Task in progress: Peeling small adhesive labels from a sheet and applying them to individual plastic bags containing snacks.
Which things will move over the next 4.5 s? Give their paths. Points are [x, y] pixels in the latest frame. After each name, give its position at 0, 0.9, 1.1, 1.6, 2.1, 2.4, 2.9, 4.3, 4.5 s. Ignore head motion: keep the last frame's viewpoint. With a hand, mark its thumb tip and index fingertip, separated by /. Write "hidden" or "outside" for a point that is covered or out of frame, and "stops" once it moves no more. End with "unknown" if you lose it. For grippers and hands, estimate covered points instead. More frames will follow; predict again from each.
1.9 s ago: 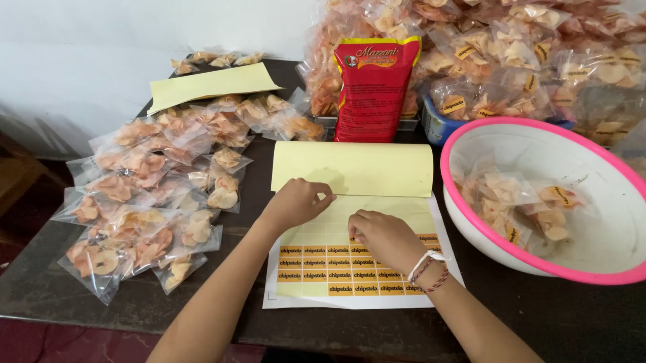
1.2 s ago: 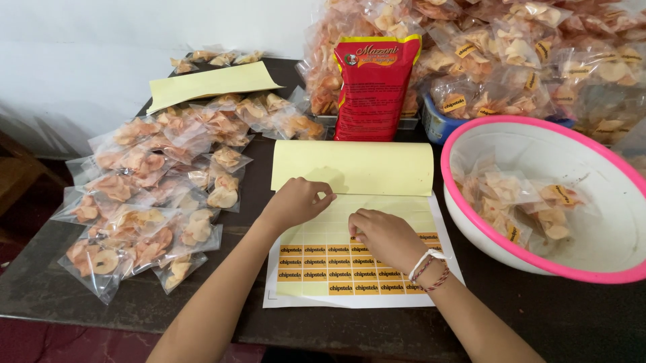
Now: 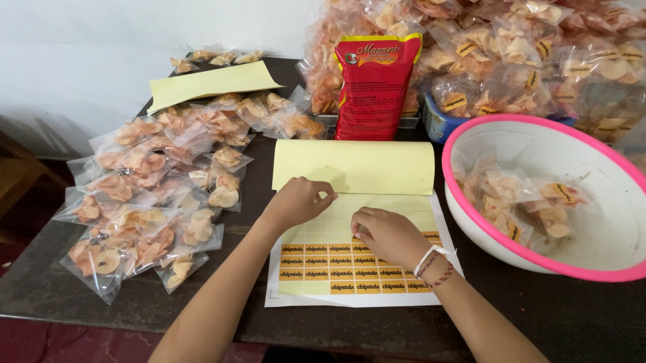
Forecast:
orange chipstela label: [359, 238] [356, 220] [352, 218] [350, 219] [351, 216] [353, 211] [356, 203] hidden hidden
small clear bag of chips: [229, 157] [229, 157] [229, 157] [229, 157] [252, 155] [267, 153] [295, 150] [351, 187] [356, 192]
left hand: [333, 198]/[332, 197] [333, 198]/[334, 197] [333, 198]/[334, 198] [282, 163]/[279, 156] [247, 171]/[245, 148] [243, 171]/[243, 150] [290, 147]/[291, 133] [338, 174]/[339, 165] [347, 180]/[348, 170]
right hand: [359, 235]/[356, 234] [365, 218]/[358, 211] [357, 220]/[352, 209] [357, 223]/[348, 206] [361, 221]/[351, 204] [362, 218]/[352, 201] [366, 208]/[362, 213] [368, 198]/[363, 185] [361, 206]/[364, 188]

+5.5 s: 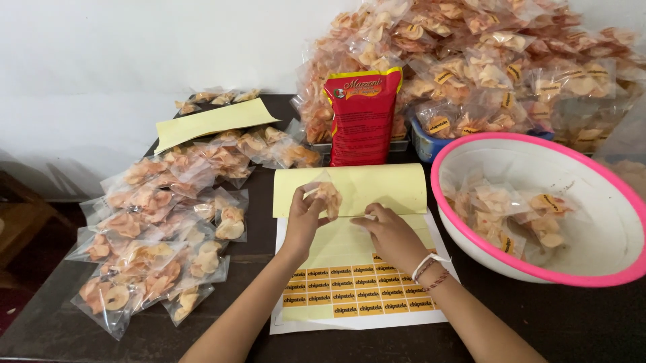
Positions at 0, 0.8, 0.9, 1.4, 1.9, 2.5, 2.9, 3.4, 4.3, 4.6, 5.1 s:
orange chipstela label: [369, 217] [379, 207] [375, 207] [378, 212] [370, 218] [368, 220] [369, 220] [369, 221] stops
small clear bag of chips: [324, 198] [330, 204] [335, 206] [357, 220] [360, 223] stops
left hand: [322, 198]/[319, 185] [328, 205]/[327, 192] [330, 208]/[330, 194] [347, 218]/[356, 203] [352, 221]/[361, 203] [353, 221]/[361, 201] stops
right hand: [373, 230]/[355, 224] [384, 215]/[379, 201] [382, 211]/[379, 198] [367, 216]/[363, 208] [359, 222]/[357, 215] stops

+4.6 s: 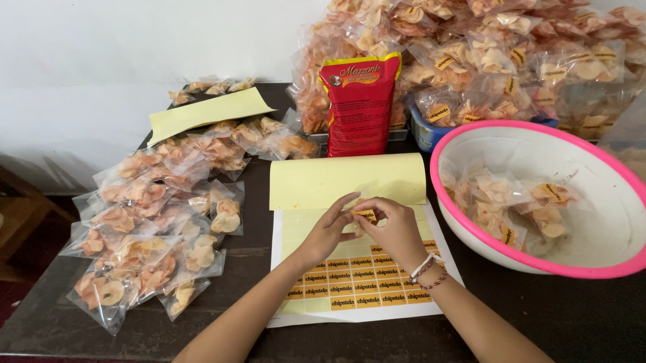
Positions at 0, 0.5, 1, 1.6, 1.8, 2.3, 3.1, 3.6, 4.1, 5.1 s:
right hand: [356, 217]/[356, 208] [356, 219]/[357, 205] [358, 218]/[360, 201] [358, 218]/[362, 195] stops

